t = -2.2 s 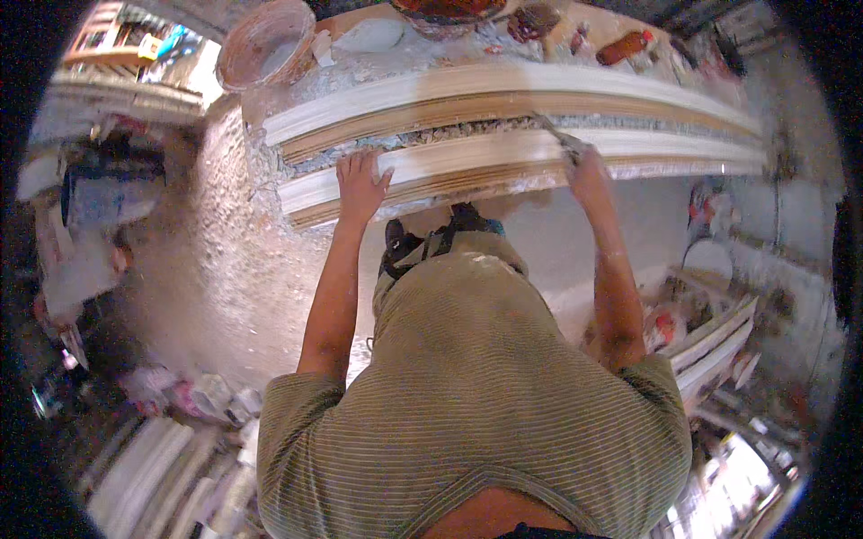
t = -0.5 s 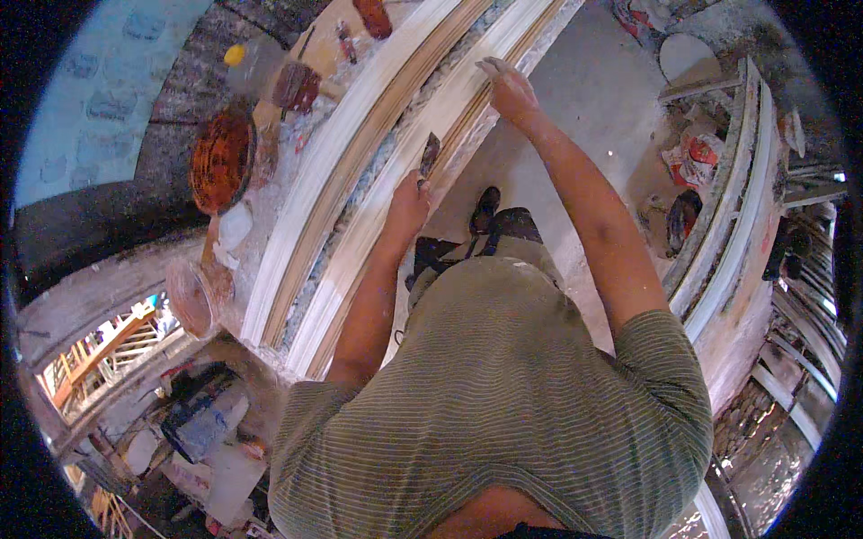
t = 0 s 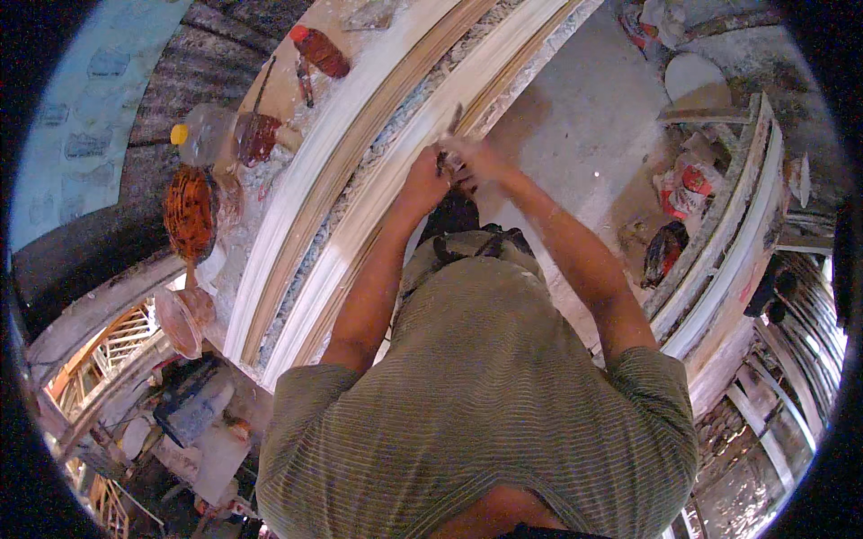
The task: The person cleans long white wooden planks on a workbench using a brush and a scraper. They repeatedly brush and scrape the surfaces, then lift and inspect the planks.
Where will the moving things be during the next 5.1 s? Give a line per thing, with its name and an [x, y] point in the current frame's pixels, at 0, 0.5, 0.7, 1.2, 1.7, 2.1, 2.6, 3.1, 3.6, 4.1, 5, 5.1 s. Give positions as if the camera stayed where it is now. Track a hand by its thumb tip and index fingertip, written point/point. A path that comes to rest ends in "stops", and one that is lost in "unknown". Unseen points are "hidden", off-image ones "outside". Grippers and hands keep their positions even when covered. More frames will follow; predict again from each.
metal scraper (putty knife): [449, 135] [433, 168] [454, 130] [512, 26] outside outside [657, 3] [675, 17] [724, 134] [738, 224] [750, 234] [747, 237]
left hand: [449, 172]/[442, 154] [392, 162]/[388, 151] [395, 167]/[387, 157] [399, 160]/[387, 155] [389, 172]/[375, 160] [530, 5]/outside outside outside [680, 32]/[684, 17] [734, 142]/[747, 141] [759, 153]/[769, 149] [760, 153]/[768, 146]
right hand: [445, 144]/[442, 145] [453, 169]/[438, 161] [474, 130]/[466, 128] [535, 31]/[526, 27] outside outside [658, 15]/[660, 15] [675, 30]/[677, 27] [719, 138]/[720, 139] [735, 217]/[734, 224] [746, 226]/[748, 239] [744, 228]/[745, 241]

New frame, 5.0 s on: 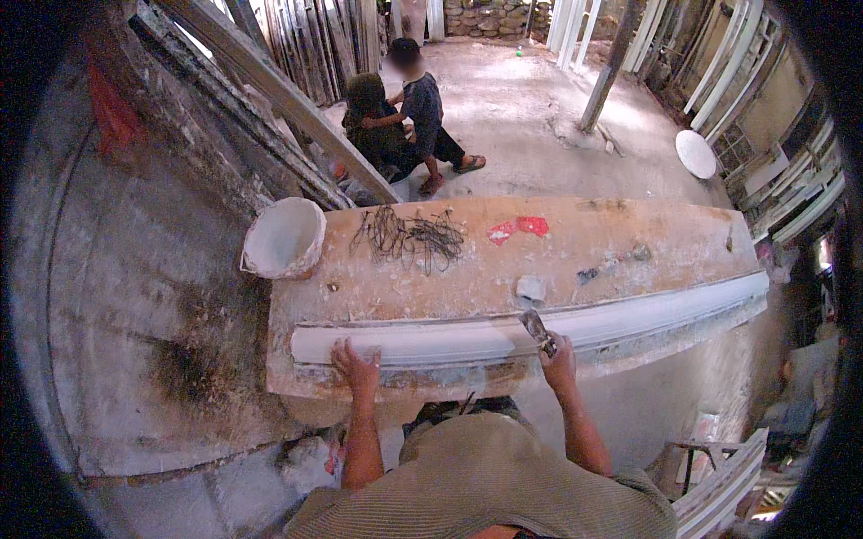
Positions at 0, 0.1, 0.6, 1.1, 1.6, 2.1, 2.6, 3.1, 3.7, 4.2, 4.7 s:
metal scraper (putty knife): [539, 333] [542, 330] [533, 310] [527, 319] [528, 324] [520, 334] [513, 337] [518, 333] [506, 419] [524, 490] [545, 499]
left hand: [378, 353]/[347, 340] [372, 347]/[338, 337] [379, 347]/[340, 334] [379, 345]/[339, 334] [377, 344]/[339, 333] [379, 352]/[349, 336] [360, 359]/[354, 344] [376, 402]/[367, 392] outside outside outside
right hand: [544, 351]/[551, 333] [546, 349]/[553, 333] [539, 331]/[545, 315] [532, 334]/[537, 318] [533, 342]/[538, 325] [526, 352]/[530, 336] [521, 355]/[523, 338] [529, 349]/[528, 331] [526, 424]/[515, 411] [542, 487]/[529, 481] [563, 494]/[549, 492]

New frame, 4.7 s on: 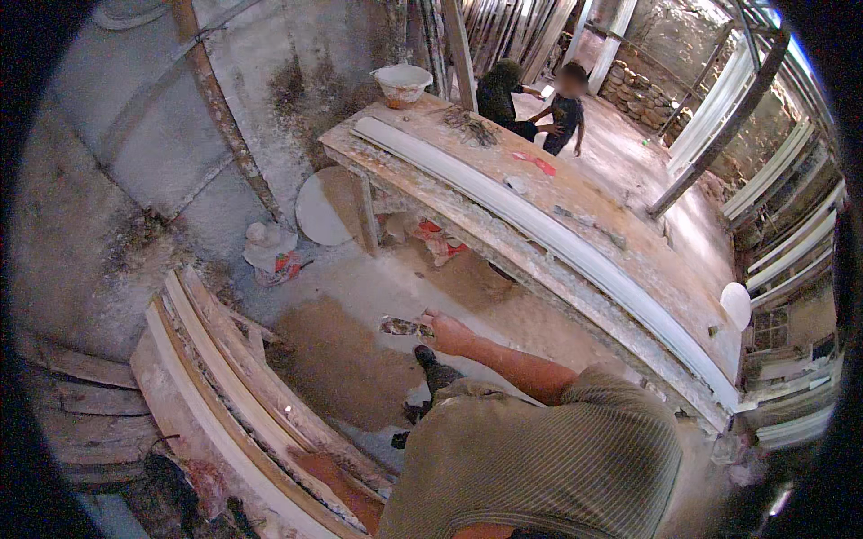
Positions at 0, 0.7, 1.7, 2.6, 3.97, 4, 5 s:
metal scraper (putty knife): [407, 327] [382, 280] [256, 323] [235, 368] [373, 512] [373, 519] outside
left hand: [317, 444]/[287, 448] [303, 442]/[282, 452] [314, 437]/[299, 459] [381, 278]/[388, 280] [435, 313]/[431, 312] [436, 317]/[433, 317] [548, 408]/[539, 407]
right hand: [424, 339]/[416, 325] [398, 291]/[389, 279] [269, 321]/[255, 314] [227, 353]/[228, 364] [357, 503]/[355, 510] [361, 509]/[358, 516] outside

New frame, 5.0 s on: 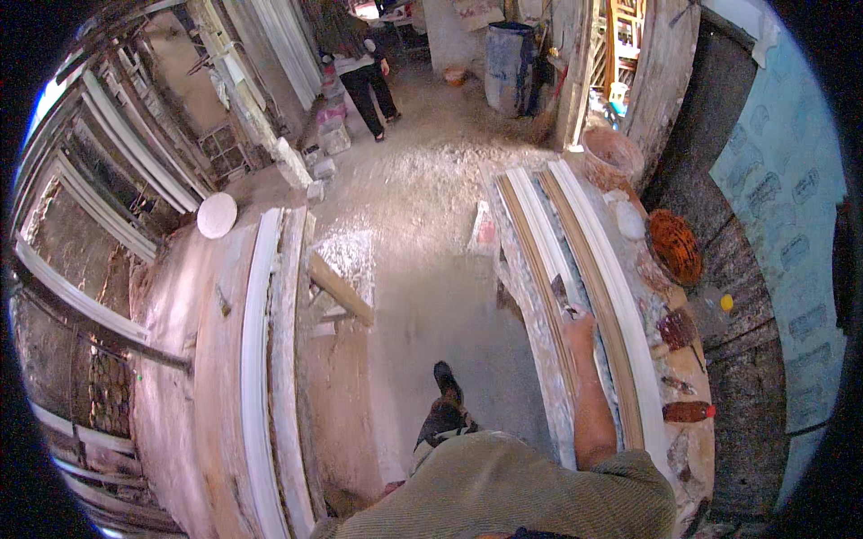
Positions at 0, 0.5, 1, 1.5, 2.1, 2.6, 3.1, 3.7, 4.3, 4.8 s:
metal scraper (putty knife): [564, 298] [525, 241] [499, 203] [479, 180] [495, 214] [484, 222] [476, 211] [474, 216] [450, 217] [440, 219]
left hand: [405, 473]/[410, 475] [343, 334]/[341, 335] [359, 364]/[364, 366] [368, 296]/[369, 299] [351, 325]/[355, 328] [345, 327]/[350, 332] [353, 338]/[355, 341] [360, 333]/[363, 336] [358, 348]/[361, 350] [355, 343]/[359, 345]
right hand: [569, 315]/[573, 310] [526, 253]/[535, 249] [502, 212]/[505, 209] [481, 190]/[486, 189] [492, 223]/[497, 221] [480, 231]/[491, 228] [473, 221]/[481, 220] [480, 226]/[485, 222] [452, 228]/[457, 221] [443, 229]/[447, 224]

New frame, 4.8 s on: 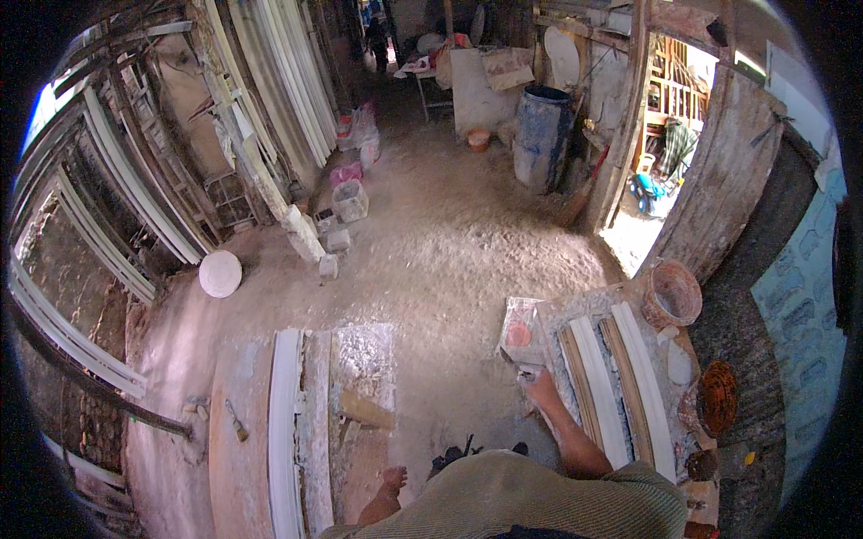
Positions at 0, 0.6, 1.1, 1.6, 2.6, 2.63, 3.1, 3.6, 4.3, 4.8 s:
metal scraper (putty knife): [516, 365] [523, 370] [519, 369] [512, 369] [515, 374] [515, 374] [518, 377] [521, 381] [553, 373] [632, 391]
left hand: [403, 467]/[406, 468] [405, 464]/[407, 464] [403, 464]/[407, 465] [401, 468]/[405, 468] [401, 459]/[404, 461] [401, 455]/[403, 458] [537, 412]/[535, 388] [665, 523]/[702, 446] [592, 383]/[598, 356] [598, 396]/[587, 392]
right hand: [519, 380]/[523, 370] [525, 384]/[528, 375] [524, 381]/[529, 369] [515, 380]/[526, 367] [521, 384]/[524, 377] [519, 383]/[523, 376] [510, 384]/[516, 371] [523, 398]/[530, 384] [548, 385]/[549, 378] [620, 395]/[627, 386]

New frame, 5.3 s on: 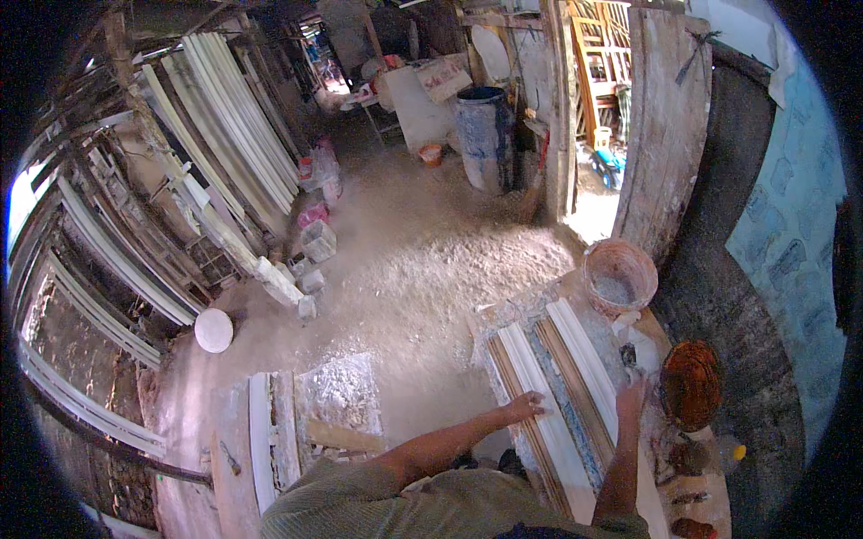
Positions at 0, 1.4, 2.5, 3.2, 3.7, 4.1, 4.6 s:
metal scraper (putty knife): [630, 362] [639, 407] stops
left hand: [547, 412]/[541, 397] outside [435, 532]/[440, 532] [553, 474]/[553, 479] [584, 459]/[569, 471] [588, 467]/[574, 475] [585, 470]/[573, 475]
right hand: [620, 386]/[633, 378] [587, 490]/[609, 474] [575, 494]/[606, 470] [571, 494]/[599, 472] [570, 496]/[593, 475] [573, 498]/[592, 477] [592, 537]/[622, 519]

